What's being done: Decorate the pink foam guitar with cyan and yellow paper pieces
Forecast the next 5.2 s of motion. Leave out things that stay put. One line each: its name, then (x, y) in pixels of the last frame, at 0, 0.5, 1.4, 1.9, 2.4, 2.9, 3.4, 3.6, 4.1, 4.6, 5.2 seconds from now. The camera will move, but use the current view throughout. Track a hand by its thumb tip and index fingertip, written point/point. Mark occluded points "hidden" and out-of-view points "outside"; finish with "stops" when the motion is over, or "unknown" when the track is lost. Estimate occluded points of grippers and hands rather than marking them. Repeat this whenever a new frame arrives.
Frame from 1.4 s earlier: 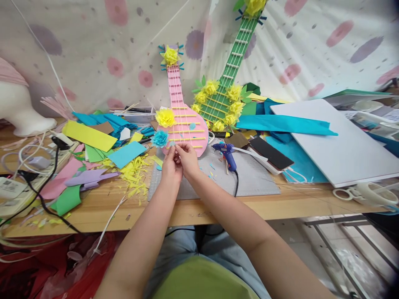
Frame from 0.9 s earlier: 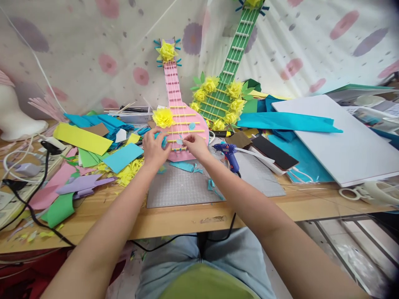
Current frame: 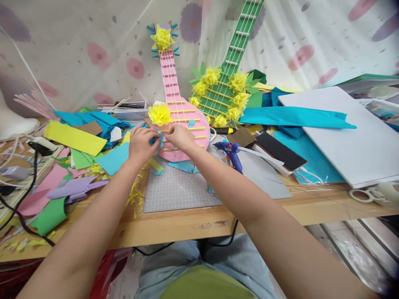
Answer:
left hand: (159, 139)/(160, 139) (158, 139)/(160, 139) (159, 138)/(161, 139) (158, 138)/(160, 140) (147, 135)/(150, 134) (129, 134)/(135, 134) (152, 158)/(149, 161) (151, 165)/(158, 160) (146, 160)/(151, 155) (149, 163)/(153, 160) (160, 167)/(155, 166)
right hand: (168, 138)/(169, 136) (168, 138)/(168, 137) (165, 137)/(165, 137) (164, 129)/(163, 132) (165, 132)/(166, 135) (164, 134)/(165, 138) (193, 154)/(195, 157) (207, 162)/(208, 166) (232, 170)/(242, 175) (221, 156)/(225, 156) (223, 152)/(227, 153)

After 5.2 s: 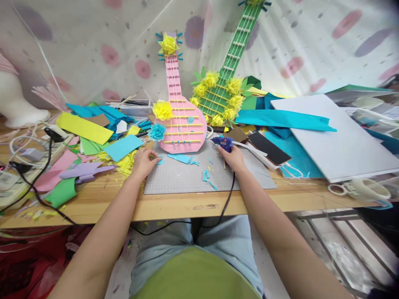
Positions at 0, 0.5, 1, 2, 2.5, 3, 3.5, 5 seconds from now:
blue hot glue gun: (224, 143) (229, 138) (213, 133) (184, 152) (183, 152) (184, 151) (184, 153) (226, 134)
small cyan paper piece: (160, 159) (159, 153) (158, 152) (161, 154) (162, 155) (163, 154) (162, 153) (155, 145)
left hand: (160, 158)/(156, 157) (158, 153)/(157, 153) (156, 153)/(156, 153) (161, 154)/(161, 159) (162, 154)/(162, 159) (162, 155)/(162, 159) (162, 153)/(162, 159) (157, 148)/(156, 148)
right hand: (218, 147)/(222, 149) (221, 142)/(224, 146) (206, 140)/(208, 144) (179, 159)/(179, 155) (179, 158)/(179, 154) (180, 157)/(180, 153) (179, 159)/(180, 156) (218, 137)/(222, 142)

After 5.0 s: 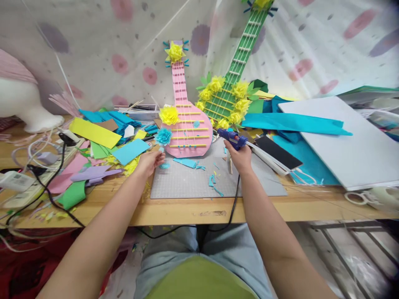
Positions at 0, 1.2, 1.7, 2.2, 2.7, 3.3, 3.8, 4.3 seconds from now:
left hand: (163, 152)/(163, 152) (163, 146)/(166, 145) (157, 141)/(163, 143) (152, 146)/(158, 147) (156, 142)/(161, 143) (155, 142)/(161, 140) (155, 144)/(161, 144) (164, 162)/(163, 163)

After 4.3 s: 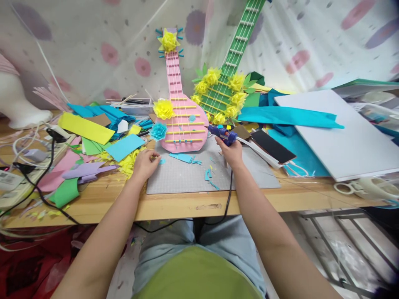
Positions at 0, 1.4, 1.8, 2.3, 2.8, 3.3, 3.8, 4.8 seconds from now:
blue hot glue gun: (224, 135) (206, 143) (203, 144) (189, 155) (186, 156) (186, 155) (188, 153) (223, 140)
small cyan paper piece: hidden (156, 151) (160, 151) (164, 153) (165, 153) (165, 153) (167, 153) (161, 153)
left hand: (159, 158)/(159, 158) (156, 150)/(155, 149) (160, 151)/(157, 153) (164, 154)/(161, 153) (167, 153)/(164, 155) (167, 153)/(164, 155) (169, 154)/(166, 155) (162, 154)/(160, 153)
right hand: (216, 138)/(218, 142) (200, 147)/(203, 150) (197, 150)/(199, 150) (185, 160)/(187, 157) (183, 161)/(186, 156) (183, 161)/(185, 156) (184, 159)/(187, 154) (217, 145)/(221, 149)

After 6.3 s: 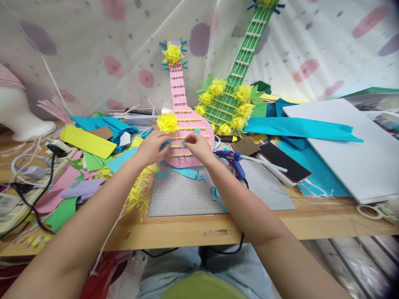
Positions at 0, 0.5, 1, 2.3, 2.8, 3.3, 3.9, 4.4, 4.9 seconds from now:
small cyan paper piece: (182, 144) (182, 136) (170, 138) hidden hidden hidden hidden hidden hidden
left hand: (167, 144)/(172, 140) (171, 146)/(171, 144) (165, 152)/(169, 150) (165, 151)/(168, 150) (165, 152)/(168, 150) (153, 156)/(154, 156) (161, 174)/(161, 169) (162, 172)/(159, 172) (163, 170)/(160, 173)
right hand: (185, 144)/(184, 143) (184, 138)/(182, 136) (173, 136)/(170, 136) (170, 142)/(163, 137) (172, 142)/(165, 136) (198, 154)/(188, 151) (232, 185)/(228, 183) (236, 169)/(242, 163) (226, 162)/(228, 159)

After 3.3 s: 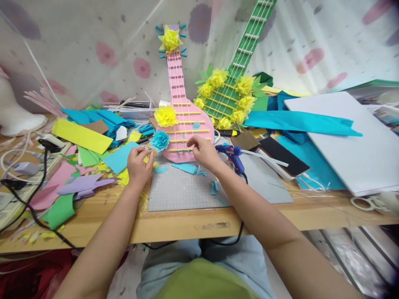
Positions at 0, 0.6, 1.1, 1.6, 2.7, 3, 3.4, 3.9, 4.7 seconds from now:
blue hot glue gun: (233, 154) (233, 154) (232, 154) (231, 151) (230, 151) (247, 141) (204, 161) (199, 164) (201, 162)
small cyan paper piece: (161, 169) (161, 169) (164, 169) (164, 169) (160, 167) (163, 160) (175, 164) stops
left hand: (151, 151)/(152, 150) (160, 169)/(160, 164) (161, 167)/(158, 167) (161, 165)/(159, 168) (154, 159)/(152, 167) (160, 160)/(160, 160) (175, 164)/(175, 167) stops
right hand: (197, 149)/(187, 146) (232, 180)/(228, 178) (236, 163)/(242, 158) (225, 157)/(228, 154) (224, 157)/(228, 156) (237, 146)/(236, 147) (199, 169)/(200, 168) (196, 170)/(195, 164) (196, 169)/(196, 164)

